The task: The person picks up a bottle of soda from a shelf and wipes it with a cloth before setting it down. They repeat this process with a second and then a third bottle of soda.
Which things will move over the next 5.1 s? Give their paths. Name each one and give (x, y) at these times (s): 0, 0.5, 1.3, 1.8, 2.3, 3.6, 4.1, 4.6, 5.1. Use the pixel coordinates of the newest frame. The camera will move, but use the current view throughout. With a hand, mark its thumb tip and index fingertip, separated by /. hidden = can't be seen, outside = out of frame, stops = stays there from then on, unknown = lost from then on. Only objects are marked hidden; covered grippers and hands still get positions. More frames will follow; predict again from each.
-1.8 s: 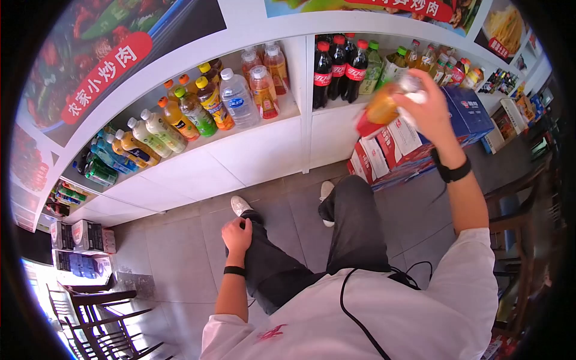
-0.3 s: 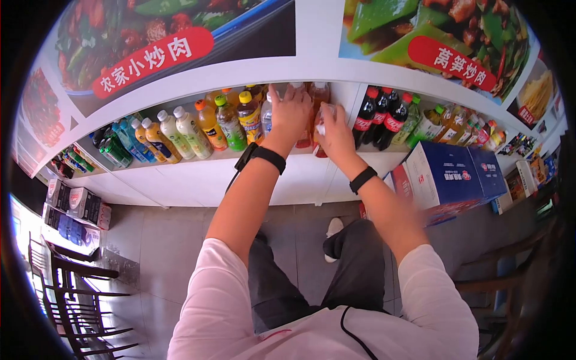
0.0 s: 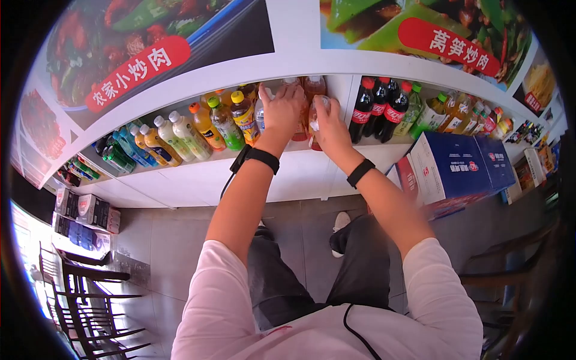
white wiping cloth: (315, 124) (313, 120) (370, 121) (376, 119) (391, 258) (360, 248) (372, 273) (374, 306) (372, 265)
red-label cola bottle: (361, 113) (361, 113) (361, 113) (370, 128) (349, 270) (327, 284) (336, 320) (334, 334) (338, 299)
left hand: (294, 102)/(297, 90) (293, 107)/(296, 89) (298, 112)/(299, 86) (315, 210)/(310, 184) (351, 287)/(346, 248) (339, 313)/(322, 275) (330, 343)/(356, 314) (325, 351)/(355, 330) (342, 326)/(345, 286)
right hand: (319, 125)/(317, 99) (322, 120)/(317, 95) (362, 113)/(374, 95) (370, 114)/(378, 101) (372, 257)/(382, 231) (370, 262)/(363, 229) (382, 277)/(363, 257) (399, 306)/(373, 307) (377, 259)/(347, 247)

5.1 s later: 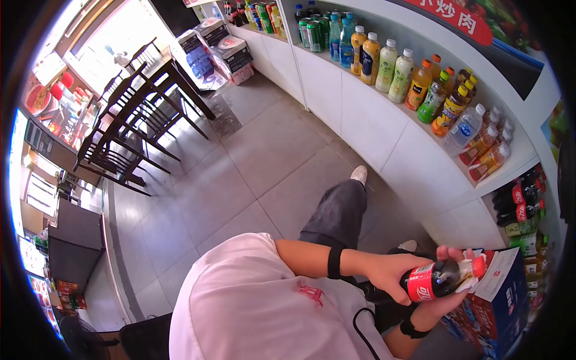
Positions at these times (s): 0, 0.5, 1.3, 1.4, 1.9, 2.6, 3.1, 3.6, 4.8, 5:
white wiping cloth: (467, 277) (453, 271) (432, 261) (433, 259) (424, 264) (421, 258) hidden hidden (450, 273) (449, 265)
red-label cola bottle: (425, 282) (427, 256) (438, 279) (436, 278) (441, 281) (437, 277) (445, 305) (445, 302) (439, 240) (441, 247)
left hand: (403, 306)/(437, 277) (411, 284)/(441, 258) (420, 265)/(420, 262) (426, 267)/(434, 260) (412, 266)/(418, 264) (413, 257)/(420, 255) (417, 270)/(420, 283) (405, 287)/(421, 268) (433, 273)/(445, 245) (431, 280)/(445, 237)
right hand: (473, 276)/(468, 249) (442, 271)/(451, 252) (475, 269)/(474, 257) (472, 269)/(470, 260) (479, 278)/(478, 266) (458, 269)/(465, 258) (470, 287)/(478, 280) (468, 287)/(477, 277) (443, 287)/(451, 272) (421, 280)/(434, 261)

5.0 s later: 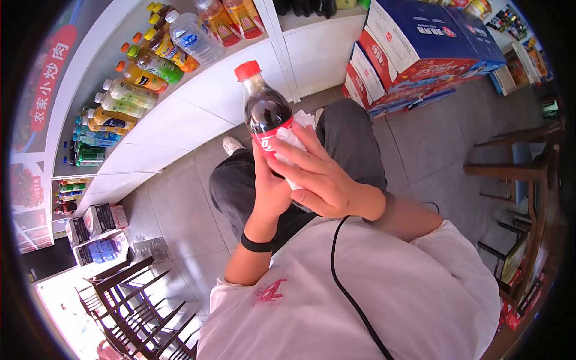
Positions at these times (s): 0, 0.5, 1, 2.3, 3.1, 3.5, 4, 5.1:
white wiping cloth: (293, 139) (289, 121) hidden outside outside (348, 127) (315, 130) (264, 188)
red-label cola bottle: (275, 133) (318, 166) (389, 59) outside stops
red-label cola bottle: outside outside outside outside (344, 7) (314, 147) (304, 165) (243, 153)
left hand: (310, 164)/(266, 123) (332, 202)/(327, 155) (306, 159)/(290, 133) (304, 165)/(303, 155) (295, 170)/(293, 160) (324, 163)/(306, 117) (295, 165)/(292, 135) (186, 176)/(230, 140)
right hand: (292, 188)/(270, 166) (315, 142)/(294, 107) (374, 53)/(401, 20) outside outside (321, 122)/(303, 90) (317, 137)/(311, 125) (287, 221)/(263, 205)

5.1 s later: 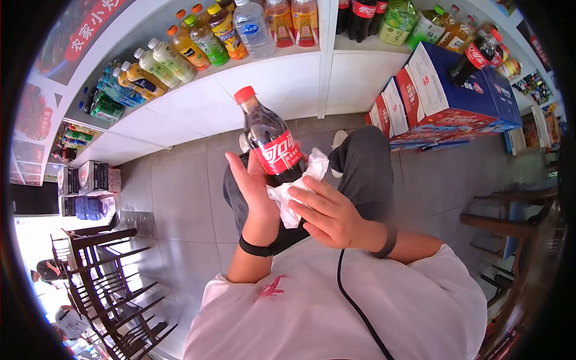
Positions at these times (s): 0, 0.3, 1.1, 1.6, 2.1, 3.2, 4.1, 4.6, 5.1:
white wiping cloth: (297, 187) (294, 183) (337, 153) (324, 173) (345, 148) (313, 147) (320, 128) (323, 173) (344, 158)
red-label cola bottle: (276, 151) (275, 154) (272, 161) (329, 216) (327, 191) (295, 131) (311, 148) (307, 153) (327, 181)
left hand: (224, 155)/(277, 134) (228, 156)/(272, 133) (229, 154)/(277, 134) (301, 193)/(344, 170) (318, 185)/(323, 153) (274, 171)/(304, 149) (266, 193)/(298, 141) (244, 189)/(289, 137) (300, 190)/(336, 165)
right hand: (309, 224)/(294, 203) (303, 217)/(289, 195) (349, 167)/(359, 122) (336, 206)/(299, 120) (322, 147)/(322, 120) (297, 216)/(285, 178) (308, 174)/(301, 141) (308, 212)/(297, 194) (356, 127)/(327, 97)

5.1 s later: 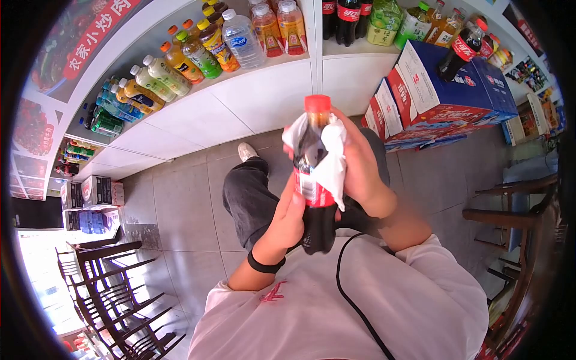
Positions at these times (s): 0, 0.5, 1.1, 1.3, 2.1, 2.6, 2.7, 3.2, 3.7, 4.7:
white wiping cloth: (329, 162) (351, 148) (352, 170) (333, 178) (309, 186) (311, 179) (312, 177) (307, 171) (302, 170) (316, 199)
red-label cola bottle: (316, 184) (335, 155) (323, 170) (315, 161) (260, 193) (264, 191) (264, 191) (263, 194) (267, 197) (298, 182)
left hand: (288, 195)/(325, 169) (321, 183)/(324, 167) (293, 180)/(329, 172) (277, 181)/(284, 144) (190, 199)/(208, 174) (199, 209)/(211, 179) (206, 209)/(215, 178) (202, 209)/(212, 182) (207, 211)/(215, 184) (295, 202)/(269, 158)
right hand: (338, 131)/(311, 104) (351, 131)/(347, 89) (327, 183)/(313, 128) (317, 198)/(317, 123) (306, 195)/(290, 174) (313, 166)/(286, 177) (312, 167)/(289, 178) (303, 196)/(306, 194) (299, 203)/(294, 194) (320, 163)/(295, 174)

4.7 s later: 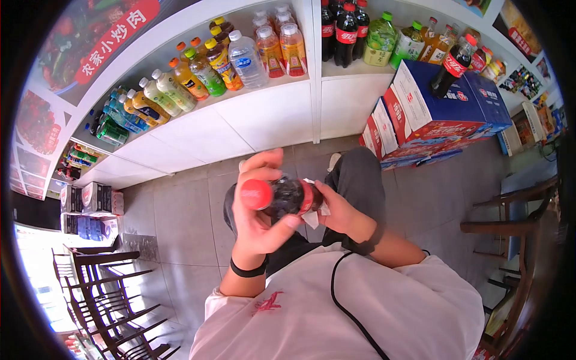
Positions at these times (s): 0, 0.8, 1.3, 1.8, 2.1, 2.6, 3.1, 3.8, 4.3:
white wiping cloth: (313, 212) (324, 142) (332, 155) (425, 141) (516, 101) (493, 56) (494, 57) (424, 67) (354, 86)
red-label cola bottle: (297, 196) (308, 190) (317, 198) (382, 173) (479, 112) (470, 80) stops
red-label cola bottle: (346, 36) (346, 36) (346, 36) (346, 36) (346, 36) (346, 36) (346, 36) (346, 38) (332, 111)
left hand: (294, 210)/(271, 171) (326, 202)/(307, 176) (337, 209)/(320, 186) (336, 207)/(326, 166) (287, 196)/(280, 181) (273, 201)/(266, 193) (273, 200)/(267, 201) (278, 203)/(269, 202) (304, 177)/(286, 147)
right hand: (317, 179)/(294, 189) (334, 159)/(315, 152) (333, 168)/(325, 152) (412, 136)/(416, 128) (511, 90)/(510, 88) (486, 49)/(485, 48) (490, 49)/(492, 48) (345, 17)/(350, 6) (337, 84)/(337, 66)

